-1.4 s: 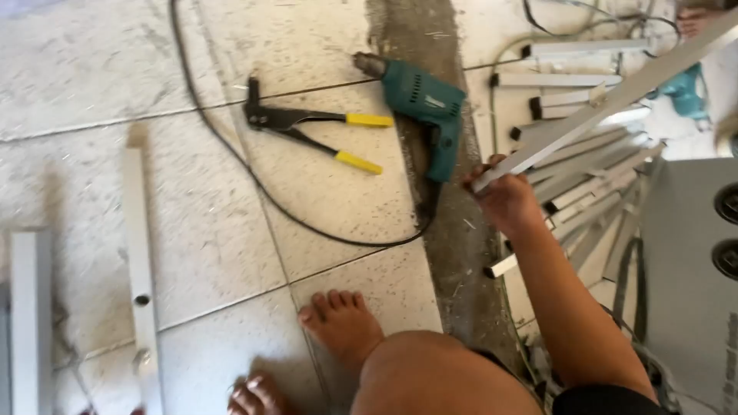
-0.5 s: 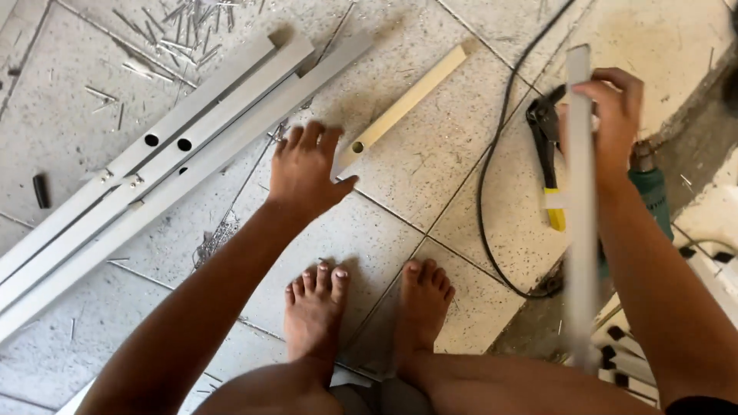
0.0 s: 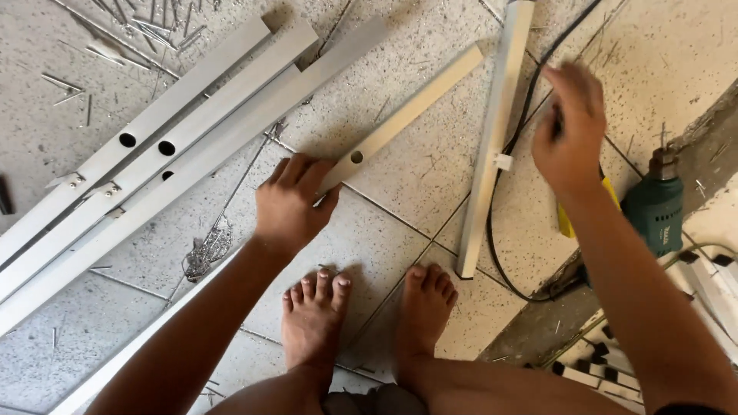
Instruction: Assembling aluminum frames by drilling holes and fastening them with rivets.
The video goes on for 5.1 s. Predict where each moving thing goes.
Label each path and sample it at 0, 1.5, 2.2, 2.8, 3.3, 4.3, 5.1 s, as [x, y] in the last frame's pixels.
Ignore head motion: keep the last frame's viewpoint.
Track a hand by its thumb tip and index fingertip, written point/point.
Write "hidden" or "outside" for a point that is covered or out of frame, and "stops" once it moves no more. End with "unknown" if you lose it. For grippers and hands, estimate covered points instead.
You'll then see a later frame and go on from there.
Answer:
short aluminum tube with black end caps: [494, 144] [553, 134] [485, 226] [538, 190] [574, 82] [477, 8] [494, 62]
long aluminum tube with hole and bracket: [317, 190] [329, 196] [311, 212] [342, 227] [363, 242] [330, 203] [371, 213]
left hand: [335, 179]/[334, 162] [353, 175]/[340, 168] [331, 193]/[319, 188] [363, 219]/[353, 209] [383, 232]/[373, 223] [352, 190]/[343, 182] [426, 171]/[424, 145]
right hand: [558, 102]/[546, 68] [533, 221]/[553, 216] [503, 285]/[522, 271] [514, 282]/[536, 270] [537, 150]/[578, 114] [530, 85]/[533, 46] [530, 155]/[540, 113]

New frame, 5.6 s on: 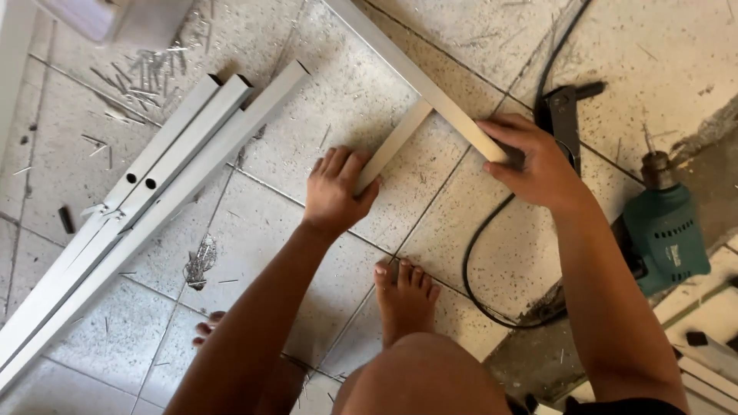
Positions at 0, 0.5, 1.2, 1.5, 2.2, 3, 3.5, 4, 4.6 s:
long aluminum tube with hole and bracket: [323, 231] [339, 200] [305, 245] [306, 246] [313, 249] [306, 248] [306, 249] [308, 250] [312, 246]
teal corded electric drill: [664, 234] [664, 234] [664, 234] [664, 234] [664, 234] outside [588, 223] [570, 216] [515, 196]
left hand: [379, 176]/[369, 156] [393, 157]/[385, 105] [426, 138]/[437, 92] [421, 135]/[434, 91] [432, 141]/[442, 100] [429, 144]/[438, 102] [431, 148]/[441, 100] [433, 152]/[443, 98] [427, 158]/[439, 99]
right hand: [485, 167]/[479, 123] [486, 161]/[478, 119] [528, 177]/[517, 152] [533, 214]/[551, 162] [657, 223]/[691, 202] outside [626, 302]/[639, 207] [615, 287]/[618, 191] [609, 236]/[532, 148]

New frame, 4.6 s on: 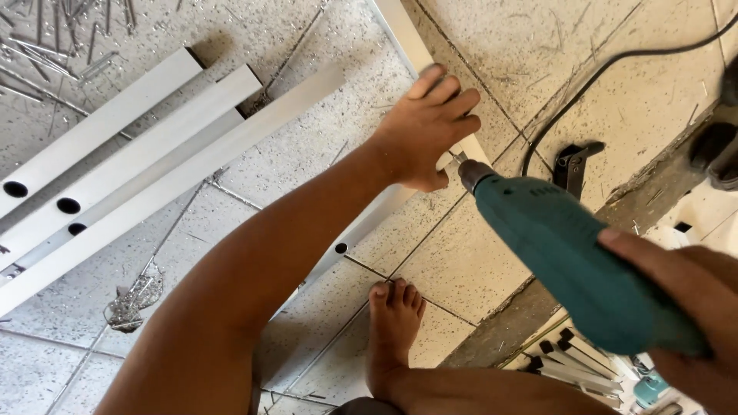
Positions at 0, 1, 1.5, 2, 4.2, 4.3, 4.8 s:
short aluminum tube with black end caps: [444, 101] [447, 104] [447, 103] [448, 104] [454, 115] [458, 125] [461, 128]
long aluminum tube with hole and bracket: [309, 279] [336, 254] [346, 247] [356, 240] [329, 258] [327, 261] [302, 278]
teal corded electric drill: [571, 263] [532, 288] [524, 288] [515, 284] [649, 316] [638, 335] [540, 317]
left hand: [447, 190]/[469, 132] [448, 190]/[465, 129] [451, 187]/[466, 126] [449, 187]/[468, 127] [454, 183]/[479, 130] [452, 182]/[484, 126] [447, 178]/[490, 104]
right hand: [665, 318]/[609, 230] [641, 359]/[546, 290] [598, 338]/[520, 285] [507, 394]/[499, 282] outside/[658, 378] [618, 412]/[617, 369] [526, 335]/[516, 320]

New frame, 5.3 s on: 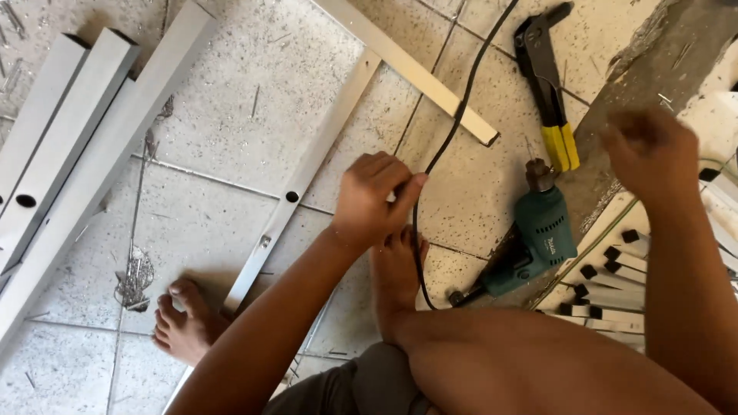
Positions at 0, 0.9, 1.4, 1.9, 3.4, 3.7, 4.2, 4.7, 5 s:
short aluminum tube with black end caps: [386, 48] [386, 48] [386, 48] [386, 48] [386, 48] [391, 38] [403, 32] stops
black rivet gun with yellow handles: [548, 92] [418, 112] [463, 206] [446, 180] [454, 126] [439, 121] [451, 105] [472, 117] [463, 121]
left hand: [426, 175]/[410, 190] [419, 96]/[404, 77] [475, 161]/[439, 159] [466, 177]/[432, 170] [387, 112]/outside [395, 88]/[395, 38] [368, 99]/[357, 39] [390, 66]/[437, 91] [381, 60]/[438, 90]

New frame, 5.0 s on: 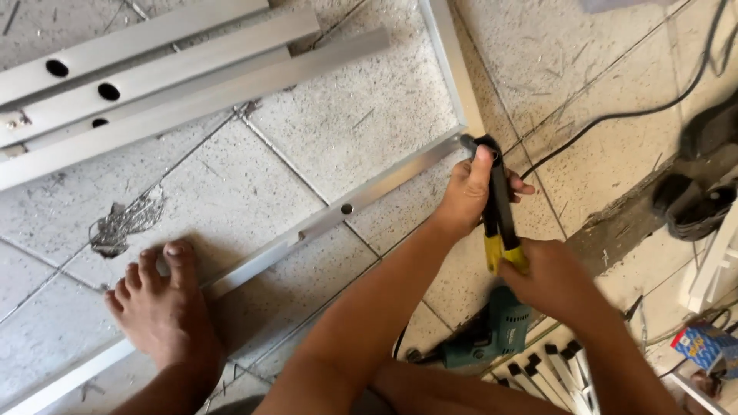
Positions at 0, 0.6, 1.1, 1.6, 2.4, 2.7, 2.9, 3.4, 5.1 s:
short aluminum tube with black end caps: [473, 121] [473, 121] [473, 121] [473, 121] [473, 121] [473, 121] [473, 121] [473, 121] [413, 55]
long aluminum tube with hole and bracket: [300, 236] [300, 236] [300, 236] [300, 236] [300, 236] [300, 236] [300, 236] [300, 236] [163, 236]
black rivet gun with yellow handles: [498, 207] [501, 211] [510, 212] [510, 203] [593, 199] [613, 151] [601, 121] [617, 125] [617, 125]
left hand: [486, 141]/[509, 179] [486, 138]/[508, 180] [492, 145]/[503, 181] [492, 140]/[509, 169] [625, 200]/[611, 181] [437, 273]/[433, 236] [179, 308]/[186, 248] [135, 340]/[111, 314] outside
right hand: [493, 267]/[517, 284] [480, 284]/[509, 241] [533, 285]/[541, 291] [521, 282]/[531, 293] [604, 286]/[604, 296] [599, 196]/[623, 227] [568, 173]/[580, 182] [501, 225]/[537, 185] [454, 197]/[457, 179]

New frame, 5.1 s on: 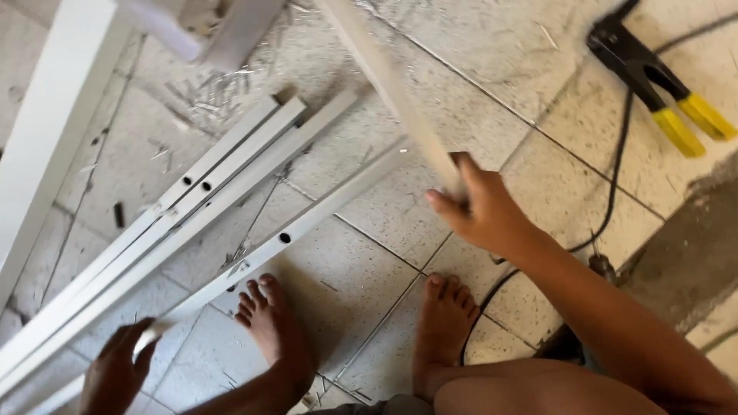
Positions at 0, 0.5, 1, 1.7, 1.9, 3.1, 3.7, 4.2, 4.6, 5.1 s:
short aluminum tube with black end caps: [392, 92] hidden hidden outside outside outside outside outside outside hidden
long aluminum tube with hole and bracket: [240, 267] [254, 226] outside outside outside outside outside outside outside hidden
left hand: [152, 345]/[151, 319] [90, 333]/[79, 318] outside outside outside outside outside outside outside outside

